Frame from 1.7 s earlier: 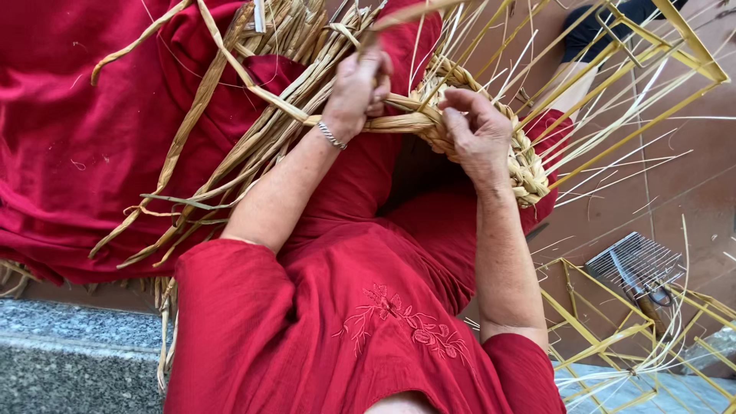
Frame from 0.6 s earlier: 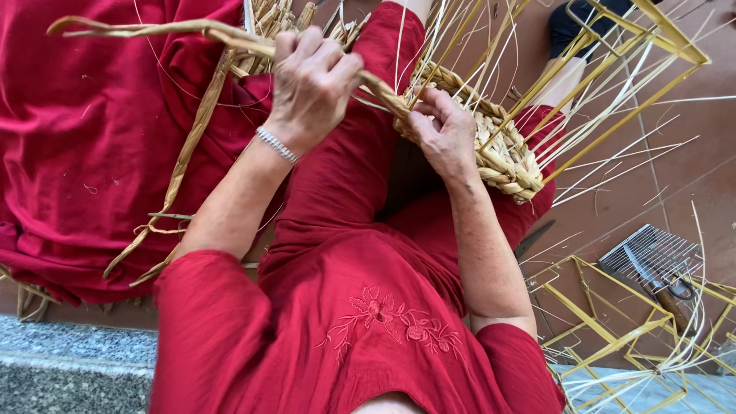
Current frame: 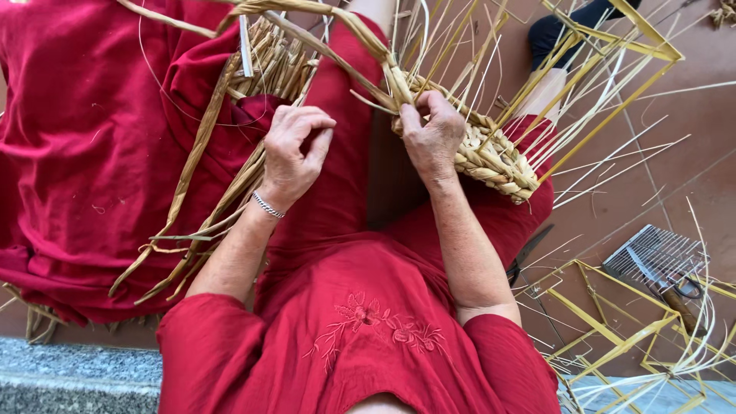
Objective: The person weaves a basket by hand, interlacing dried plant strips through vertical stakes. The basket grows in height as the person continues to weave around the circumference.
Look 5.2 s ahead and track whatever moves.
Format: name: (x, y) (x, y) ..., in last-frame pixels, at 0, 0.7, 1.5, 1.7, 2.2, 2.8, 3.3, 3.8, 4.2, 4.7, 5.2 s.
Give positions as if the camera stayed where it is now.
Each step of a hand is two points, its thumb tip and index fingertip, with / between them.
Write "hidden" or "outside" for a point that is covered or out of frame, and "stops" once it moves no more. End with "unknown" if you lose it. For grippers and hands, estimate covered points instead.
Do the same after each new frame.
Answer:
partly woven basket with upright stakes: (471, 140) (462, 135) (457, 144) (456, 144) (453, 136) (456, 137) (458, 132) (455, 134) (456, 128) (451, 126) (458, 134)
left hand: (328, 126)/(326, 118) (395, 130)/(375, 83) (481, 197)/(491, 176) (491, 194)/(501, 174) (506, 181)/(518, 170) (510, 179)/(516, 177) (479, 176)/(484, 165) (486, 219)/(509, 184) (492, 169)/(501, 156) (507, 143)/(496, 143) (479, 182)/(494, 160)
right hand: (408, 103)/(414, 106) (544, 168)/(549, 151) (526, 180)/(534, 166) (530, 178)/(530, 172) (524, 182)/(523, 175) (513, 178)/(516, 170) (515, 168)/(518, 171) (512, 160)/(546, 145) (508, 175)/(512, 159) (512, 172)/(512, 160) (500, 176)/(503, 168)

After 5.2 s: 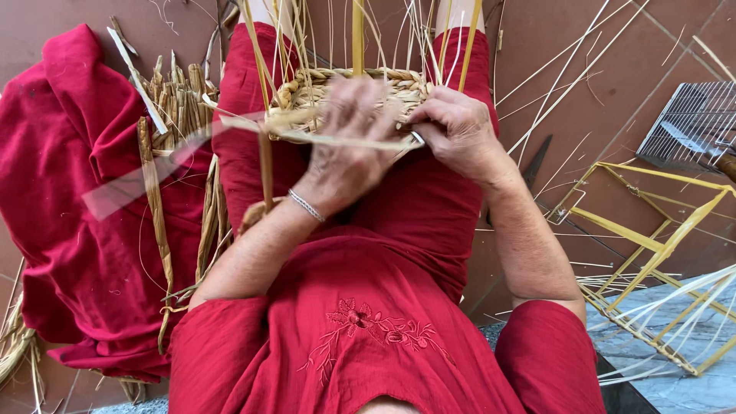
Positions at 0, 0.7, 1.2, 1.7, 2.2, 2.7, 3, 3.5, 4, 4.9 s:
left hand: (395, 139)/(395, 110) (338, 172)/(342, 161) (294, 168)/(298, 155) (239, 137)/(234, 129) (278, 136)/(259, 140) (298, 150)/(296, 145) (343, 161)/(344, 147) (388, 72)/(384, 76) (370, 169)/(372, 131) (336, 170)/(339, 133)
right hand: (417, 121)/(414, 112) (417, 109)/(415, 96) (424, 85)/(421, 79) (455, 91)/(451, 88) (417, 84)/(422, 70) (409, 112)/(403, 91) (406, 112)/(402, 98) (413, 104)/(407, 96) (393, 112)/(390, 109) (386, 96)/(384, 87)

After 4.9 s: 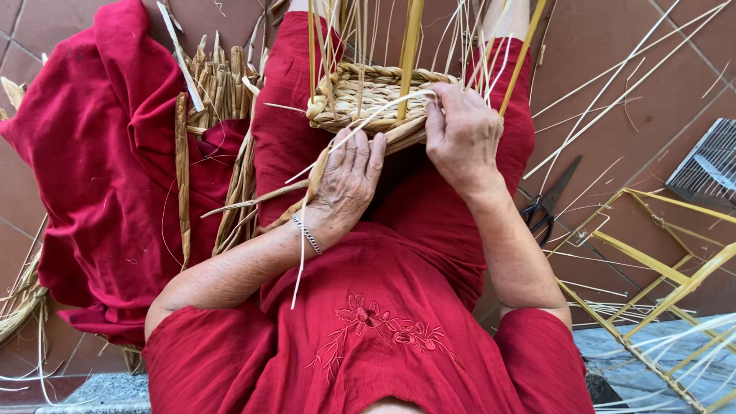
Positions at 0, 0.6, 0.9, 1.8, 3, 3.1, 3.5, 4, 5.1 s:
partly woven basket with upright stakes: (385, 99) (388, 101) (391, 98) (405, 96) (416, 106) (414, 109) (415, 107) (410, 109) (403, 103)
left hand: (367, 167)/(376, 130) (346, 166)/(358, 142) (316, 126)/(310, 121) (322, 148)/(321, 139) (398, 136)/(410, 121) (395, 95)/(410, 73) (404, 67)/(400, 55) (372, 137)/(374, 149) (283, 161)/(291, 155)
right hand: (430, 99)/(431, 89) (433, 106)/(425, 91) (434, 111)/(434, 101) (417, 133)/(418, 111) (447, 87)/(448, 76) (431, 90)/(432, 83) (423, 105)/(423, 96) (414, 95)/(426, 91) (403, 148)/(396, 109)

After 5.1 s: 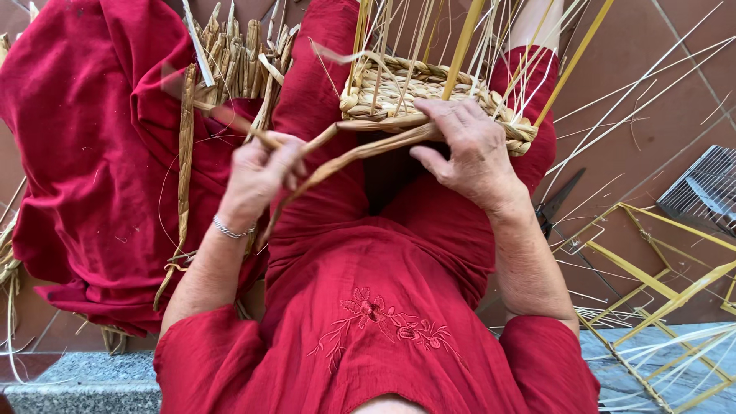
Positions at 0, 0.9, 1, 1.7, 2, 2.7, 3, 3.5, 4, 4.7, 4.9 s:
partly woven basket with upright stakes: (428, 101) (436, 101) (436, 101) (442, 100) (444, 98) (434, 107) (437, 104) (445, 106) (437, 105) stops
left hand: (294, 148)/(302, 143) (383, 70)/(361, 49) (383, 78)/(364, 58) (398, 165)/(403, 131) (366, 114)/(349, 97) (352, 143)/(346, 125) (340, 118)/(337, 112) (411, 85)/(410, 63) (376, 130)/(370, 102) (230, 109)/(216, 108) (212, 96)/(194, 91)
right hand: (421, 147)/(421, 107) (432, 118)/(432, 106) (431, 117)/(432, 107) (420, 117)/(419, 111) (406, 116)/(413, 111) (422, 92)/(437, 90) (410, 130)/(414, 108) (420, 114)/(417, 103) (402, 118)/(394, 109) (415, 107)/(419, 99) (417, 110)/(420, 101)

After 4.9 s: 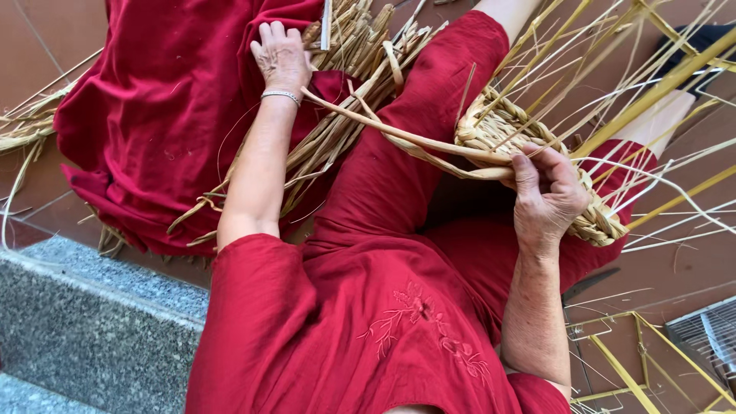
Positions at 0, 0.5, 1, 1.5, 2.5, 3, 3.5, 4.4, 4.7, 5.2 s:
partly woven basket with upright stakes: (535, 159) (539, 150) (545, 153) (542, 153) (546, 162) (544, 159) (544, 160) (549, 164) stops
long dried plant strip: hidden (310, 52) (344, 83) (348, 91) (334, 74) (394, 171) (428, 165) (482, 64) (511, 69) (509, 58)
left hand: (307, 51)/(294, 38) (432, 99)/(433, 90) (496, 160)/(489, 146) (450, 173)/(457, 152) (519, 108)/(511, 99) (467, 133)/(488, 102) (444, 136)/(434, 130) (482, 124)/(492, 113) (474, 100)/(488, 89) (499, 93)/(507, 68)
right hand: (519, 155)/(525, 147) (515, 155)/(527, 150) (502, 171)/(514, 169) (514, 136)/(533, 129) (509, 142)/(510, 135) (492, 150)/(494, 142) (498, 133)/(505, 141) (493, 129)/(499, 119) (502, 128)/(520, 97) (479, 126)/(481, 116)

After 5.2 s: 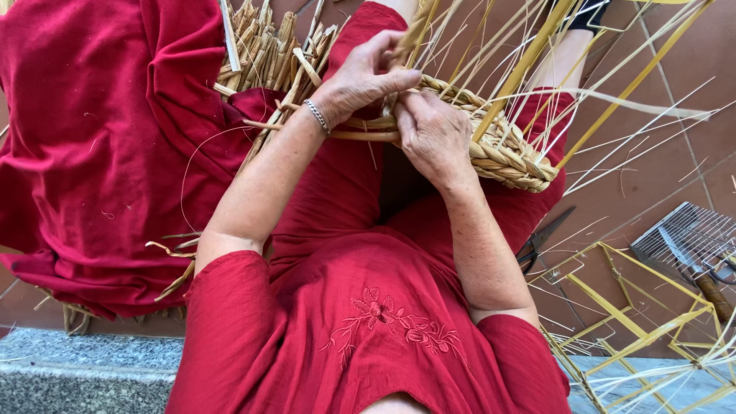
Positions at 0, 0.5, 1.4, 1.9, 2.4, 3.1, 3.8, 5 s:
long dried plant strip: (414, 34) (312, 70) (259, 159) (497, 208) (490, 207) (443, 212) (459, 213) (459, 213)
left hand: (412, 70)/(414, 45) (285, 44)/(298, 49) (323, 187)/(351, 203) (380, 157)/(373, 126) (382, 97)/(382, 93) (400, 81)/(391, 49) (412, 73)/(425, 81) (386, 108)/(403, 77)
right hand: (399, 106)/(399, 96) (369, 154)/(375, 141) (413, 159)/(386, 162) (473, 139)/(464, 134) (475, 143)/(471, 153) (418, 183)/(437, 179) (431, 60)/(440, 35) (486, 167)/(491, 153)

